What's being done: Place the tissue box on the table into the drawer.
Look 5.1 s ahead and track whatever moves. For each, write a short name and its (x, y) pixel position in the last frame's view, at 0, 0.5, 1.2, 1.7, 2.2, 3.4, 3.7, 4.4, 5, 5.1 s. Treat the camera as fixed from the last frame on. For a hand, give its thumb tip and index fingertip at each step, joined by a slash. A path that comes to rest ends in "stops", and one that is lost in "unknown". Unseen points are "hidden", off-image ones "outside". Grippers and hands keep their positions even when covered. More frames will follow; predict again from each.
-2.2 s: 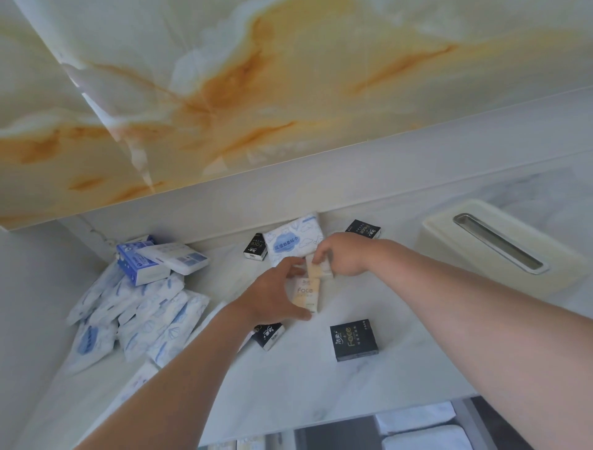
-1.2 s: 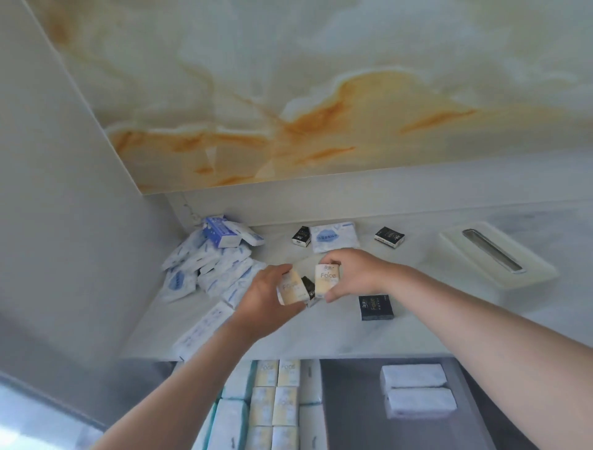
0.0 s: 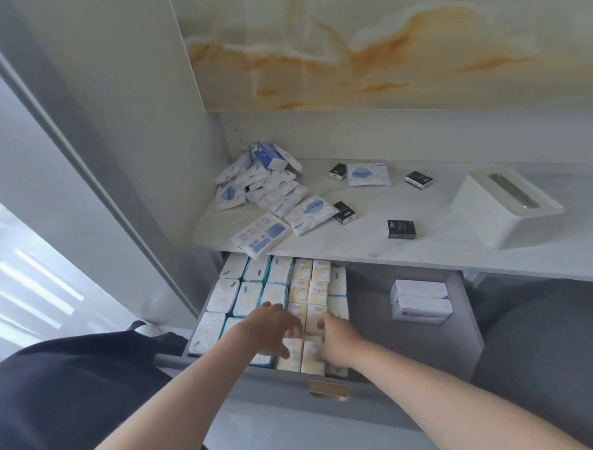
yellow pocket tissue pack: hidden hidden hidden hidden hidden (261, 194) (263, 195) (267, 200) (267, 192) (273, 202)
yellow pocket tissue pack: hidden hidden hidden hidden hidden (275, 184) (278, 187) (286, 193) (291, 192) (299, 206)
white and blue wipes packet: hidden hidden hidden hidden hidden (308, 184) (328, 181) stops
left hand: (292, 353)/(301, 333) (301, 287)/(305, 270) (303, 294)/(308, 272) (315, 323)/(313, 280) (301, 301)/(303, 276) (252, 202)/(255, 178) (257, 206)/(262, 185) (274, 207)/(266, 193) (274, 204)/(267, 181) (281, 214)/(274, 191)
right hand: (318, 357)/(317, 325) (329, 292)/(323, 270) (319, 306)/(314, 276) (329, 315)/(325, 292) (330, 291)/(320, 275) (306, 188)/(306, 182) (282, 192)/(267, 187) (287, 199)/(291, 188) (294, 201)/(290, 174) (299, 216)/(294, 187)

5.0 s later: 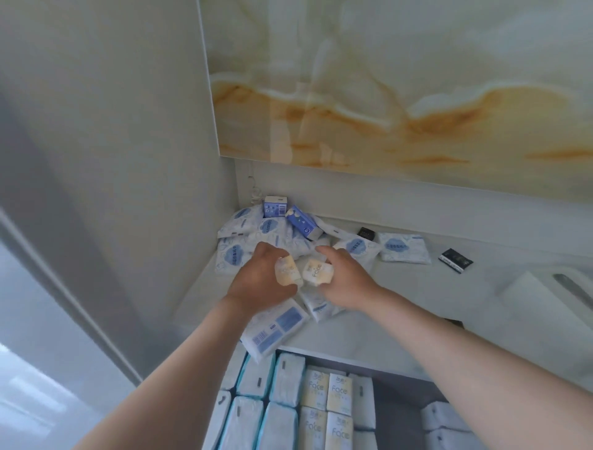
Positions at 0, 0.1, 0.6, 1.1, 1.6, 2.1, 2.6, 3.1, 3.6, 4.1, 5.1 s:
yellow pocket tissue pack: (287, 271) (296, 288) (315, 440) outside outside outside stops
yellow pocket tissue pack: (317, 272) (329, 295) (356, 428) outside outside stops
blue floral tissue pack: (304, 224) (304, 224) (304, 224) (304, 224) (304, 224) (304, 224) (304, 224) (304, 224) hidden hidden (389, 294)
blue floral tissue pack: (275, 206) (275, 206) (275, 206) (275, 206) (275, 206) (275, 206) (275, 206) (275, 206) (275, 206) (271, 217) (345, 255)
white and blue wipes packet: (270, 231) (270, 231) (270, 231) (270, 231) (270, 231) (270, 231) (270, 231) (270, 231) (276, 243) (274, 266) (274, 266)
white and blue wipes packet: (240, 221) (240, 221) (240, 221) (240, 221) (240, 221) (240, 221) (240, 221) (240, 221) (234, 229) (240, 265) (224, 264)
left hand: (295, 286)/(288, 253) (304, 305)/(297, 270) outside/(323, 409) outside outside (352, 406)/(353, 396) (369, 303)/(372, 279) (271, 268)/(268, 228) (271, 235)/(264, 218) (259, 265)/(256, 235) (342, 267)/(348, 231)
right hand: (320, 284)/(316, 246) (327, 309)/(322, 267) outside/(360, 411) outside/(342, 435) outside (378, 392)/(371, 382) (432, 329)/(410, 299) (319, 249)/(307, 219) (312, 245)/(304, 225) (276, 220)/(270, 198) (359, 241)/(360, 259)

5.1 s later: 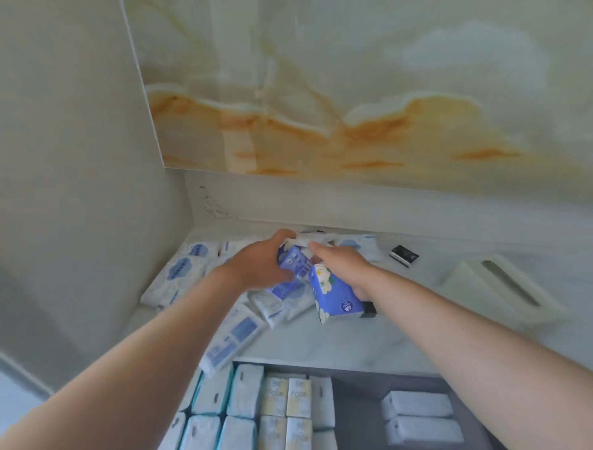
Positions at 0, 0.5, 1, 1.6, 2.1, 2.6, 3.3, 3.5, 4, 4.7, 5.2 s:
blue floral tissue pack: (335, 295) outside outside outside outside hidden hidden hidden hidden hidden hidden
blue floral tissue pack: (295, 261) (341, 409) (348, 446) (342, 446) outside outside stops
black pocket tissue pack: (330, 302) (330, 302) (330, 302) (330, 302) (330, 302) (330, 302) (330, 302) (330, 302) (332, 319) (347, 327) (351, 351)
black pocket tissue pack: (369, 309) (369, 309) (369, 309) (369, 309) (369, 309) (369, 309) (369, 309) (346, 298) (357, 311) (370, 318) (360, 337)
left hand: (292, 273)/(296, 237) (342, 409)/(341, 372) (352, 449)/(357, 401) (343, 449)/(347, 406) outside outside (361, 376)/(366, 368) (340, 327)/(342, 305) (315, 319)/(342, 300) (336, 342)/(350, 303) (357, 370)/(355, 331)
right hand: (305, 246)/(309, 263) (371, 403)/(396, 417) outside outside outside outside (385, 373)/(368, 365) (378, 330)/(363, 307) (385, 326)/(363, 308) (402, 344)/(375, 296) (377, 364)/(365, 325)

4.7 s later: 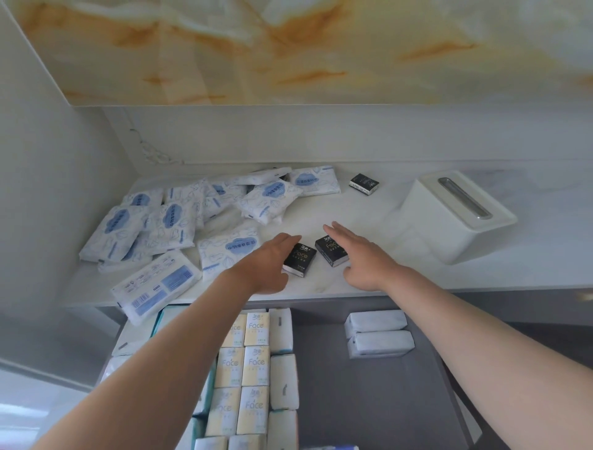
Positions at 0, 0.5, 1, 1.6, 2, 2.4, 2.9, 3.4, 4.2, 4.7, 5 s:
black pocket tissue pack: (298, 259) (299, 279) (230, 368) (220, 409) stops
black pocket tissue pack: (331, 250) (320, 270) (257, 363) (250, 405) stops
black pocket tissue pack: hidden hidden hidden hidden hidden hidden (270, 166) (271, 176) (293, 184) (297, 182) (277, 210)
black pocket tissue pack: (364, 184) (364, 184) (364, 184) (364, 184) (364, 184) (364, 184) (364, 184) (364, 184) (352, 202) (343, 214) (323, 231)
white and blue wipes packet: (258, 176) (258, 176) (258, 176) (258, 176) (258, 176) (258, 176) (254, 177) (221, 177) stops
left hand: (286, 273)/(300, 235) (304, 296)/(303, 260) (233, 398)/(236, 346) (221, 423)/(228, 381) (239, 350)/(239, 337) (247, 233)/(248, 214) (255, 190)/(254, 189) (213, 192)/(229, 178) (284, 190)/(294, 172) (289, 189)/(299, 168) (270, 217)/(279, 195)
right hand: (352, 267)/(325, 225) (326, 289)/(316, 255) (253, 402)/(252, 355) (258, 413)/(253, 405) (258, 340)/(245, 335) (278, 229)/(271, 217) (260, 200)/(272, 176) (280, 182)/(273, 171) (347, 191)/(345, 170) (348, 223)/(354, 211) (333, 246)/(320, 224)

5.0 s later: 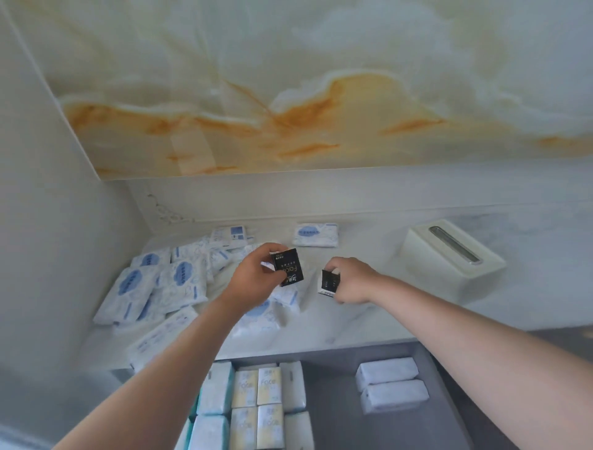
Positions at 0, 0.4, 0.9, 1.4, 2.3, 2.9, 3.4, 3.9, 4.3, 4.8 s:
black pocket tissue pack: (287, 266) (229, 365) (240, 413) (244, 421) (241, 434) (241, 427) stops
black pocket tissue pack: (329, 283) (276, 369) (267, 419) (270, 421) (265, 431) stops
white and blue wipes packet: (161, 338) (161, 338) (161, 338) (161, 338) (161, 338) (161, 338) (184, 333) (199, 313) (254, 341) (292, 351)
white and blue wipes packet: (258, 316) (258, 316) (258, 316) (258, 316) (258, 316) (258, 316) (236, 314) (239, 290) (265, 308) (304, 337)
left hand: (280, 273)/(287, 253) (222, 370)/(236, 339) (235, 409)/(224, 406) (245, 428)/(247, 381) outside/(253, 400) (195, 361)/(202, 343) (182, 367)/(177, 318) (188, 309)/(191, 305) (259, 308)/(263, 314) (301, 357)/(290, 327)
right hand: (339, 297)/(326, 276) (291, 386)/(275, 358) (286, 402)/(255, 399) (286, 419)/(268, 389) outside (239, 346)/(229, 336) (250, 328)/(235, 295) (267, 291)/(243, 277) (306, 300)/(257, 289) (308, 334)/(311, 300)

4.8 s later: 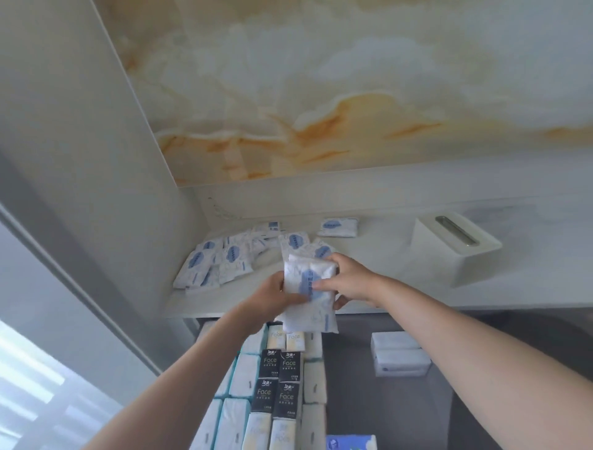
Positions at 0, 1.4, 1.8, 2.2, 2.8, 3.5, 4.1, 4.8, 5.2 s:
white and blue wipes packet: (304, 302) (340, 331) (346, 336) (344, 353) (344, 353) (344, 353) (337, 356) hidden hidden
white and blue wipes packet: (311, 290) (341, 335) (346, 347) (343, 365) (343, 365) (343, 365) (337, 364) hidden hidden
white and blue wipes packet: (322, 251) (322, 251) (322, 251) (322, 251) (318, 264) (335, 277) (376, 375) (343, 366) (344, 360)
white and blue wipes packet: (295, 244) (295, 244) (295, 244) (295, 244) (295, 247) (327, 293) (370, 385) (341, 355) (345, 342)
left hand: (307, 300)/(302, 283) (331, 352)/(333, 322) (330, 349)/(335, 323) (319, 288)/(323, 275) (297, 261)/(294, 258) (333, 287)/(318, 284) (326, 369)/(340, 342) (326, 341)/(340, 332) (329, 344)/(335, 320)
right hand: (313, 286)/(318, 266) (355, 342)/(354, 329) (371, 350)/(369, 346) (354, 281)/(342, 276) (318, 275)/(335, 240) (336, 290)/(335, 261) (380, 366)/(380, 354) (359, 364)/(353, 344) (352, 351)/(360, 335)

